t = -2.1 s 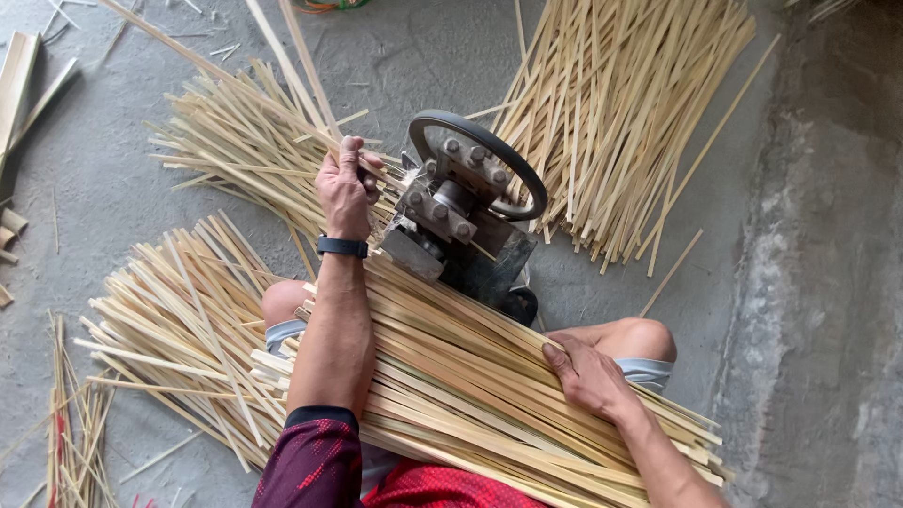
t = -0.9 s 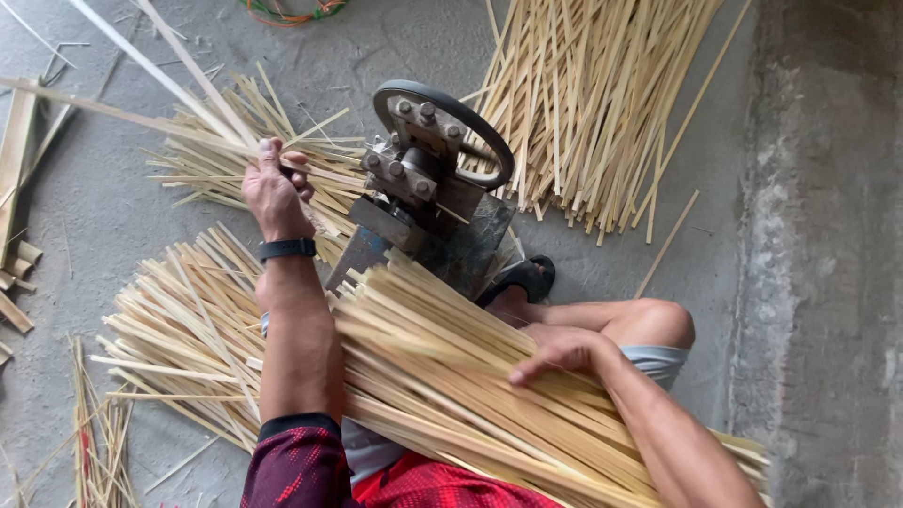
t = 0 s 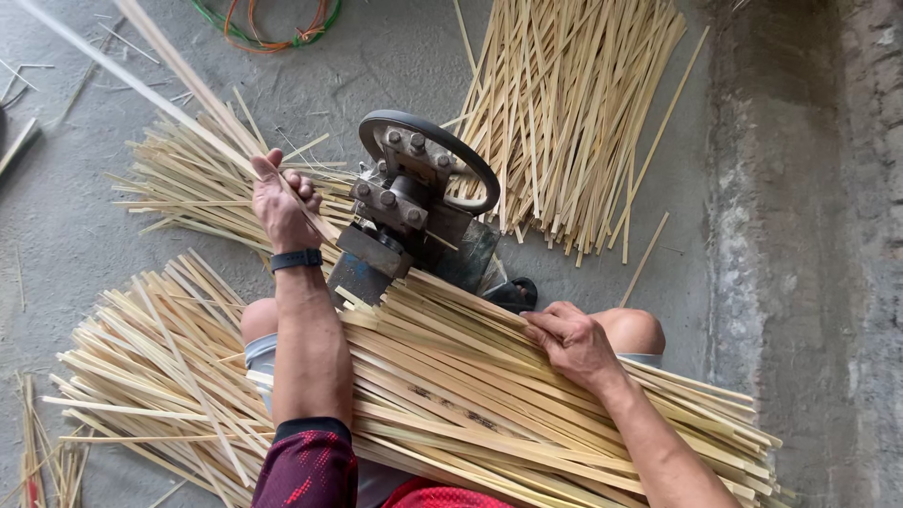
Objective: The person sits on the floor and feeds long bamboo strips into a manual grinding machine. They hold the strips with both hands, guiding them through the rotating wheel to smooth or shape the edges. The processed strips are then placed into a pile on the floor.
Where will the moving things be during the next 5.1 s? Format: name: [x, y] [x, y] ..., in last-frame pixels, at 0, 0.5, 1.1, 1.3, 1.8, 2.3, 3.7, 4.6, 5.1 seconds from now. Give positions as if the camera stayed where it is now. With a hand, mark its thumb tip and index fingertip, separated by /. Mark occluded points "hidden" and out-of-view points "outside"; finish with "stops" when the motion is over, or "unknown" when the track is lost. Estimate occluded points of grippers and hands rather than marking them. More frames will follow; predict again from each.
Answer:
small bunch of pale bamboo strips: [190, 92] [221, 101] [239, 105] [231, 104] [238, 107] [239, 110] [252, 103] [210, 116] [252, 105]
long bamboo strip: hidden [597, 315] [199, 110] hidden hidden hidden hidden hidden hidden
long bamboo strip: hidden hidden hidden [590, 320] [512, 273] [207, 110] hidden hidden hidden
long bamboo strip: hidden hidden hidden hidden hidden hidden hidden [628, 323] [446, 241]
left hand: [252, 162]/[279, 152] [300, 162]/[310, 165] [301, 158]/[322, 161] [289, 159]/[311, 163] [301, 163]/[313, 167] [306, 159]/[326, 170] [333, 165]/[320, 154] [279, 165]/[295, 166] [318, 165]/[316, 158]
right hand: [525, 331]/[523, 317] [526, 285]/[522, 275] [544, 324]/[539, 313] [571, 321]/[566, 313] [527, 292]/[526, 270] [581, 322]/[576, 312] [541, 304]/[549, 282] [596, 313]/[595, 308] [551, 316]/[555, 302]

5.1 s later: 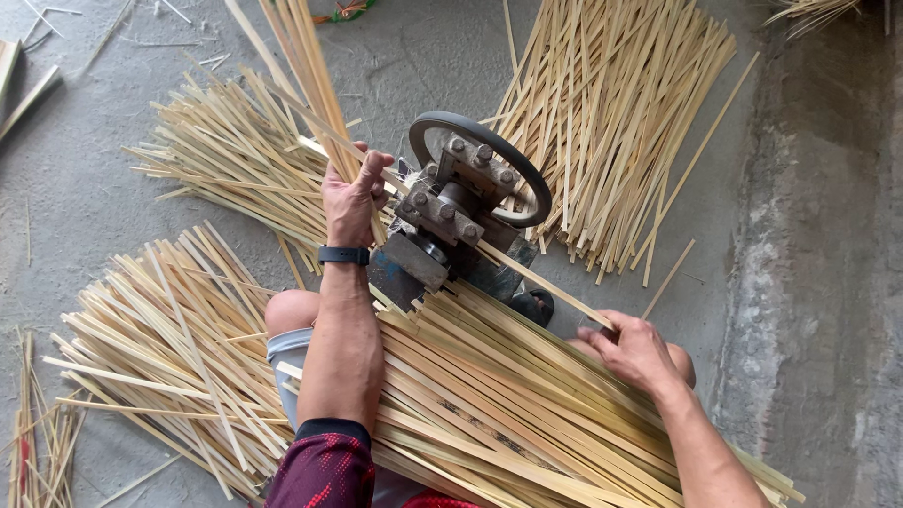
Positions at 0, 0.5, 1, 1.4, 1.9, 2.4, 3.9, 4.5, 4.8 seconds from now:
small bunch of pale bamboo strips: [310, 85] [289, 83] [295, 90] [312, 86] [258, 84] [283, 84] [298, 85] [269, 82] [242, 94]
long bamboo strip: hidden [652, 350] [538, 280] [266, 74] hidden hidden hidden hidden hidden
left hand: [370, 155]/[366, 148] [334, 147]/[352, 147] [356, 159]/[357, 156] [362, 152]/[365, 157] [318, 155]/[334, 151] [359, 159]/[351, 151] [363, 153]/[356, 148] [336, 148]/[344, 152] [323, 148]/[328, 155]
right hand: [581, 335]/[585, 321] [634, 349]/[626, 334] [578, 323]/[581, 301] [580, 366]/[581, 356] [595, 374]/[592, 360] [563, 308]/[559, 293] [564, 321]/[573, 305] [587, 356]/[587, 341] [591, 359]/[590, 344]

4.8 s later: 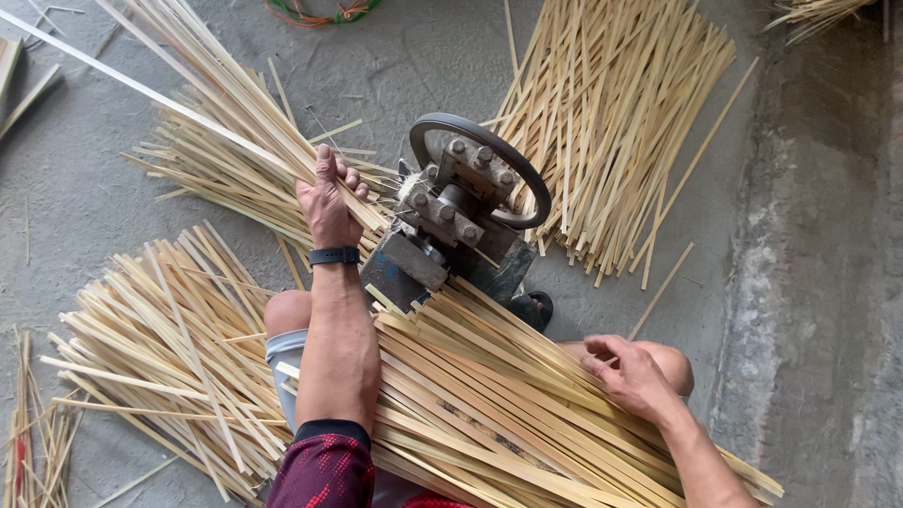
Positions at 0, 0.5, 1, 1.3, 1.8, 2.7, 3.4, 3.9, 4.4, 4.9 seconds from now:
small bunch of pale bamboo strips: [240, 96] [289, 85] [294, 80] [295, 79] [291, 78] [240, 87] [280, 87] [254, 92] [298, 88] [240, 95]
long bamboo strip: hidden [633, 347] [625, 342] [625, 345] [487, 255] hidden hidden hidden hidden hidden
long bamboo strip: hidden hidden hidden hidden hidden [633, 353] [258, 97] hidden hidden hidden
long bamboo strip: hidden hidden hidden hidden hidden hidden hidden [639, 356] [403, 198] hidden
left hand: [321, 150]/[326, 157] [365, 162]/[349, 148] [371, 163]/[355, 147] [371, 162]/[354, 147] [367, 160]/[356, 148] [327, 154]/[334, 161] [355, 160]/[348, 149] [335, 159]/[331, 154] [367, 162]/[359, 152] [319, 157]/[329, 162]
right hand: [587, 361]/[587, 346] [616, 344]/[611, 327] [595, 328]/[591, 311] [592, 329]/[589, 311] [561, 319]/[563, 301] [576, 319]/[568, 304] [579, 362]/[573, 354] [604, 335]/[600, 327] [565, 348]/[568, 331] [658, 360]/[652, 363]

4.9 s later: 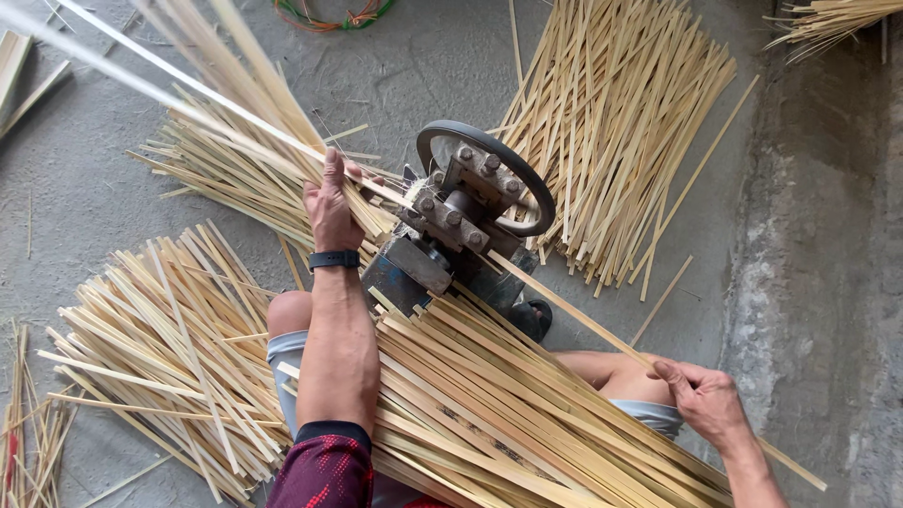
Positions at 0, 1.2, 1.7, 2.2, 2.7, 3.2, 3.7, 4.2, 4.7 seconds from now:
small bunch of pale bamboo strips: [254, 92] [268, 88] [311, 83] [298, 85] [259, 87] [309, 83] [306, 85] [299, 83] [262, 89]
long bamboo strip: hidden [646, 364] [482, 251] [239, 88] hidden hidden hidden hidden hidden
long bamboo strip: hidden hidden hidden hidden [619, 364] [646, 360] [607, 334] hidden hidden
left hand: [330, 156]/[338, 161] [345, 152]/[347, 152] [383, 164]/[366, 150] [364, 158]/[359, 148] [346, 156]/[344, 148] [378, 169]/[367, 153] [383, 168]/[368, 150] [372, 161]/[361, 147] [348, 154]/[342, 141]
right hand: [659, 368]/[653, 371] [608, 347]/[605, 330] [581, 335]/[584, 316] [576, 371]/[573, 374] [613, 362]/[607, 357] [612, 340]/[611, 327] [588, 342]/[594, 318] [567, 328]/[568, 312] [584, 357]/[576, 350]

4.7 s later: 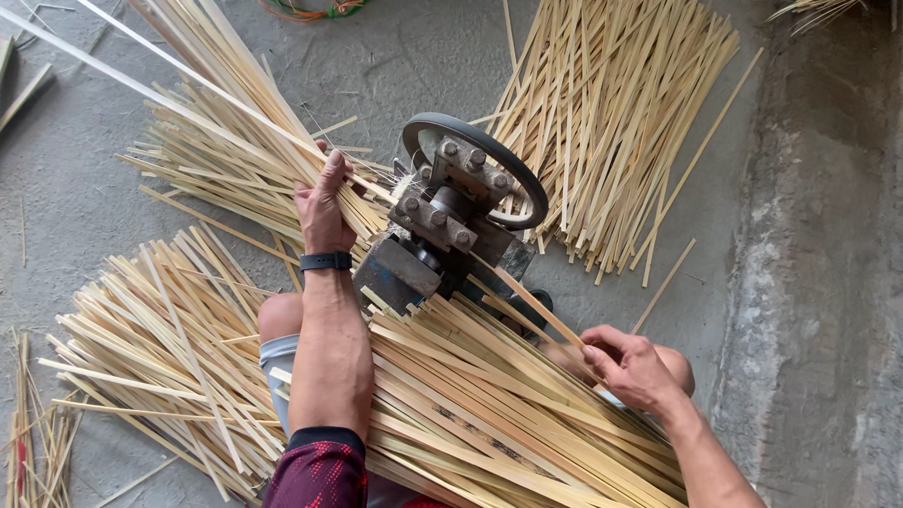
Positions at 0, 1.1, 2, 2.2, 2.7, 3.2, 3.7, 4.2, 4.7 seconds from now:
small bunch of pale bamboo strips: [240, 92] [312, 81] [254, 86] [268, 87] [311, 80] [323, 109] [295, 76] [279, 94] [231, 113]
long bamboo strip: hidden hidden [641, 356] [580, 319] hidden hidden hidden hidden hidden
long bamboo strip: hidden hidden hidden hidden hidden [619, 289] [635, 344] [390, 197] hidden
left hand: [333, 155]/[327, 142] [358, 169]/[343, 147] [330, 159]/[330, 160] [344, 164]/[334, 154] [357, 157]/[338, 154] [319, 158]/[325, 162] [348, 167]/[343, 153] [355, 168]/[354, 163] [337, 167]/[335, 164]
right hand: [584, 351]/[576, 344] [544, 298]/[544, 284] [579, 316]/[569, 304] [548, 296]/[538, 283] [535, 321]/[529, 296] [586, 287]/[585, 276] [548, 305]/[547, 286] [565, 339]/[565, 314] [638, 358]/[636, 350]

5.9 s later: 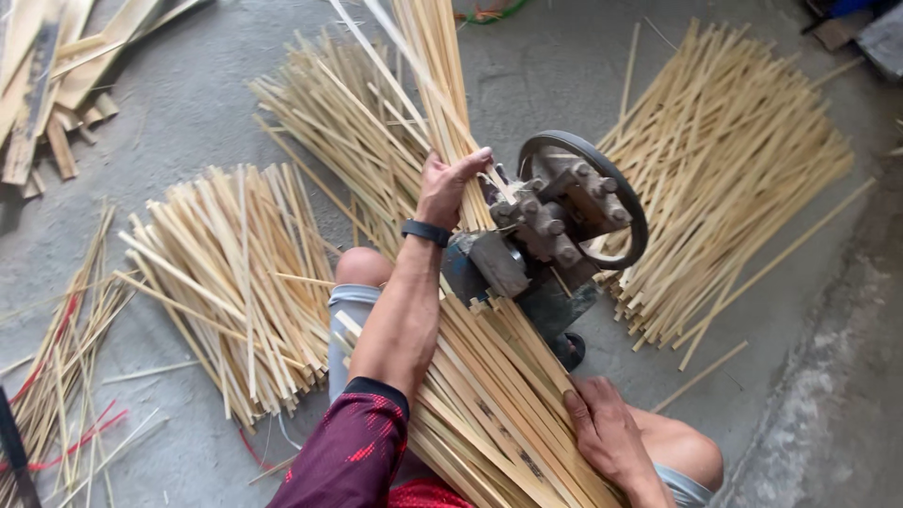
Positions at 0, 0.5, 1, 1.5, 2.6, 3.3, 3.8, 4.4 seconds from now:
small bunch of pale bamboo strips: [435, 78] [223, 107] [153, 226] [206, 284] stops
long bamboo strip: hidden [336, 478] [336, 478] hidden [427, 389] [644, 431] [691, 412] [471, 50]
left hand: [486, 151]/[476, 146] [270, 166]/[262, 161] [215, 287]/[207, 292] [340, 378]/[343, 380] [371, 282]/[293, 256] [508, 307]/[507, 292] [496, 146]/[494, 149] [491, 137]/[498, 143]
right hand: [569, 396]/[569, 383] [573, 379]/[572, 362] [575, 411]/[578, 367] [488, 465]/[487, 413] [621, 452]/[615, 430] [649, 444]/[648, 429] [648, 399]/[642, 393] [609, 417]/[613, 409]

